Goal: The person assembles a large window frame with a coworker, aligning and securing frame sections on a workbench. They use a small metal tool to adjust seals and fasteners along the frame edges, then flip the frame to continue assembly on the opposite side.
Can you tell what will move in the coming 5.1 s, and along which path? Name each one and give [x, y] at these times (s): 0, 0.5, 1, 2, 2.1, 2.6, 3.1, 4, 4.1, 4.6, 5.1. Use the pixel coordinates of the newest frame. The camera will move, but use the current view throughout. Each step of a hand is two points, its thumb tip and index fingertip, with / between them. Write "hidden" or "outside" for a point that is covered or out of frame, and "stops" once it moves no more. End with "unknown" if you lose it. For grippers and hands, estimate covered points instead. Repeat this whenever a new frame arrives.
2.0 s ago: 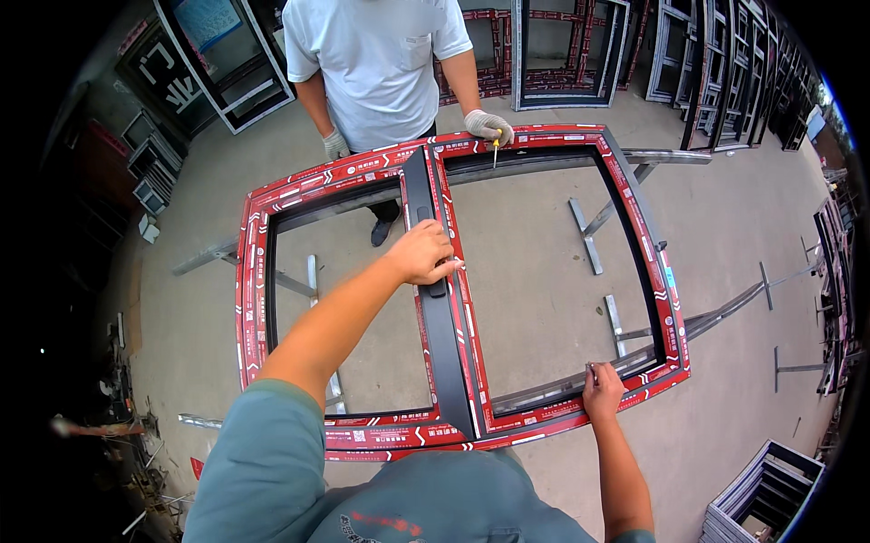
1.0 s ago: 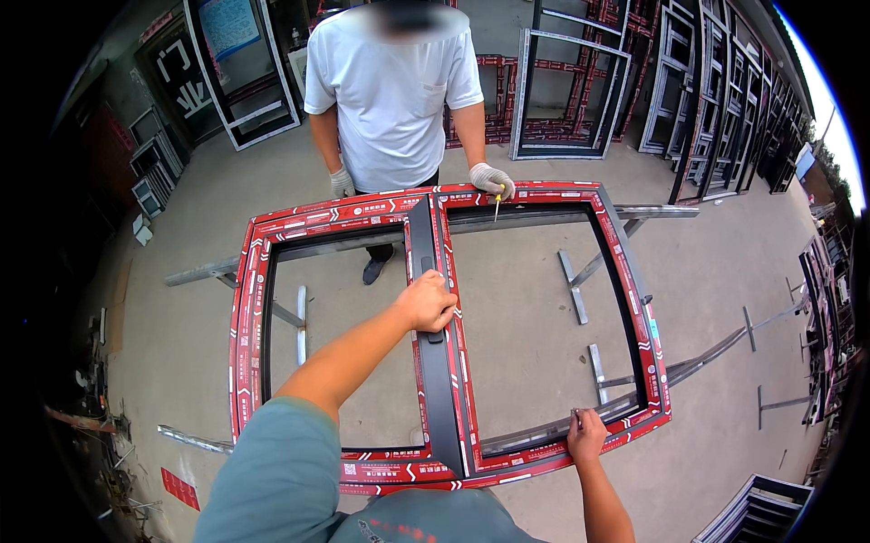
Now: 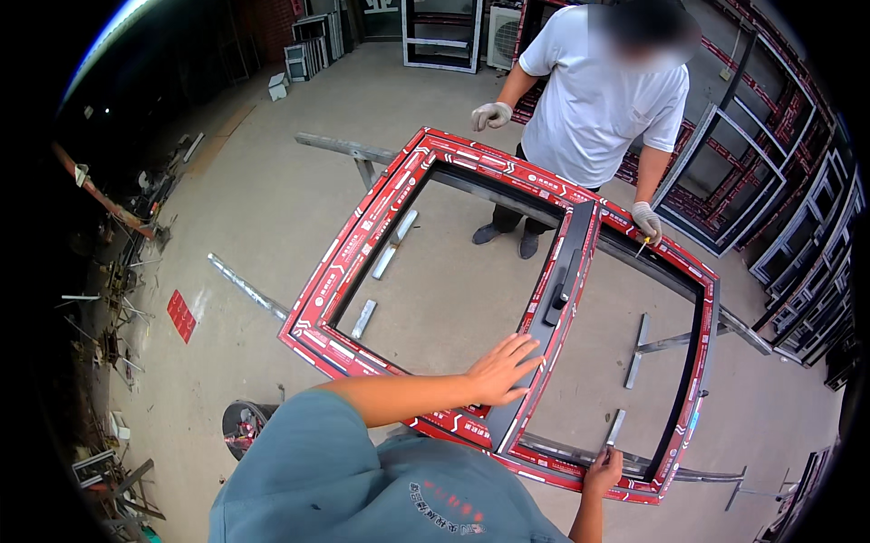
red-taped black window sash with handle: [446, 278] [446, 278] [453, 291] [460, 294] [456, 290] [444, 297] [432, 260] [450, 282] [451, 283] [454, 292] [468, 288]
small metal hex key: [608, 453] [619, 435] [505, 400] [555, 407] [573, 425] [569, 442] [567, 442] [588, 449] [587, 449] [584, 450] [575, 425]
left hand: [526, 388]/[540, 354] [457, 412]/[449, 382] [435, 422]/[447, 387] [465, 440]/[473, 403] [482, 444]/[483, 410] [513, 424]/[474, 426] [462, 406]/[427, 407] [506, 421]/[480, 413] [506, 420]/[481, 412] [510, 418]/[487, 411] [506, 440]/[502, 416]
right hand: [606, 452]/[609, 449] [612, 441]/[616, 437] [502, 400]/[504, 395] [550, 414]/[555, 412] [568, 429]/[574, 428] [564, 446]/[570, 443] [564, 446]/[568, 443] [585, 451]/[589, 448] [584, 450]/[589, 448] [584, 448]/[588, 449] [567, 424]/[574, 445]

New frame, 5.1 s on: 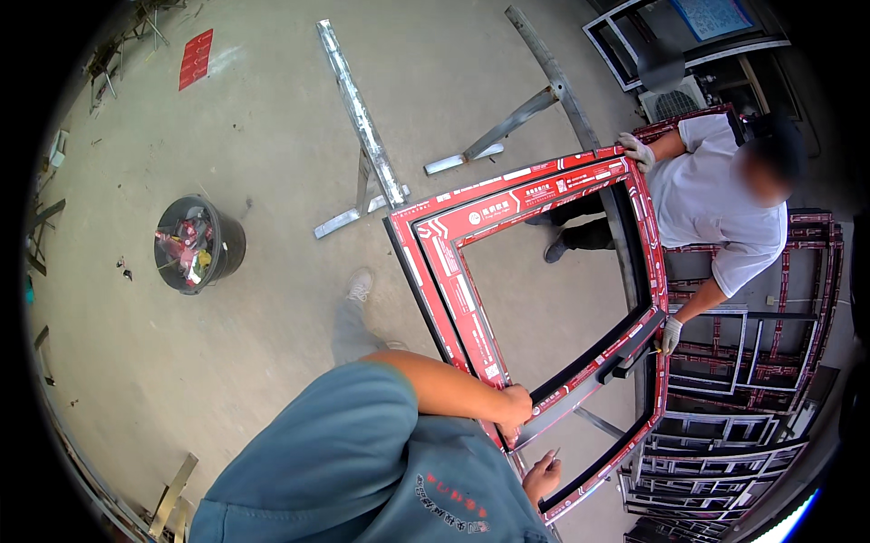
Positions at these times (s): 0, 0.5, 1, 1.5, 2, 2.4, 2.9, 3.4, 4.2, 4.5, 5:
red-taped black window sash with handle: [544, 285] [540, 294] [549, 275] [562, 288] [635, 343] [692, 371] [703, 151] [631, 86] [634, 113] [634, 119] [620, 90]
small metal hex key: [555, 455] [542, 461] [530, 475] [525, 460] stops
left hand: [508, 440]/[510, 416] [489, 442]/[514, 416] [489, 437]/[506, 407] [507, 439]/[503, 399] [561, 443]/[540, 416] [667, 405]/[607, 390] unknown
right hand: [551, 452]/[543, 467] [539, 459]/[532, 467] [527, 472]/[523, 474] [523, 461]/[522, 460] stops

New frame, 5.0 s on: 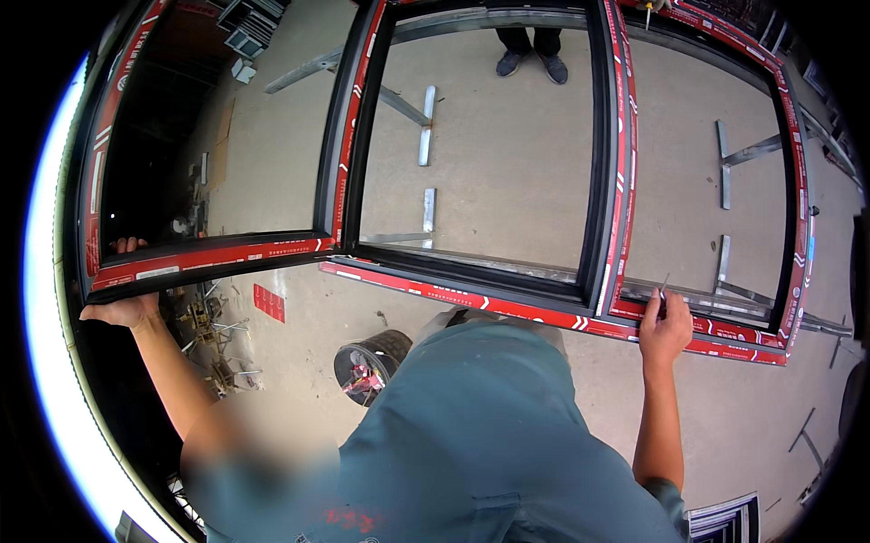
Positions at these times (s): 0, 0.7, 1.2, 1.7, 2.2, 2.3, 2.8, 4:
red-taped black window sash with handle: [217, 129] [222, 137] [223, 137] [223, 137] [217, 128] [209, 127] [207, 121] [234, 215]
small metal hex key: [663, 288] [665, 289] [633, 240] [638, 237] [639, 240] [640, 239] [637, 236] [362, 250]
left hand: [85, 326]/[112, 241] [86, 306]/[111, 246] unknown
right hand: [657, 292]/[662, 293] [658, 292]/[662, 303] [598, 252]/[638, 242] [603, 257]/[640, 240] [603, 258]/[641, 242] [604, 257]/[641, 240] [603, 252]/[640, 240] [362, 243]/[365, 248]

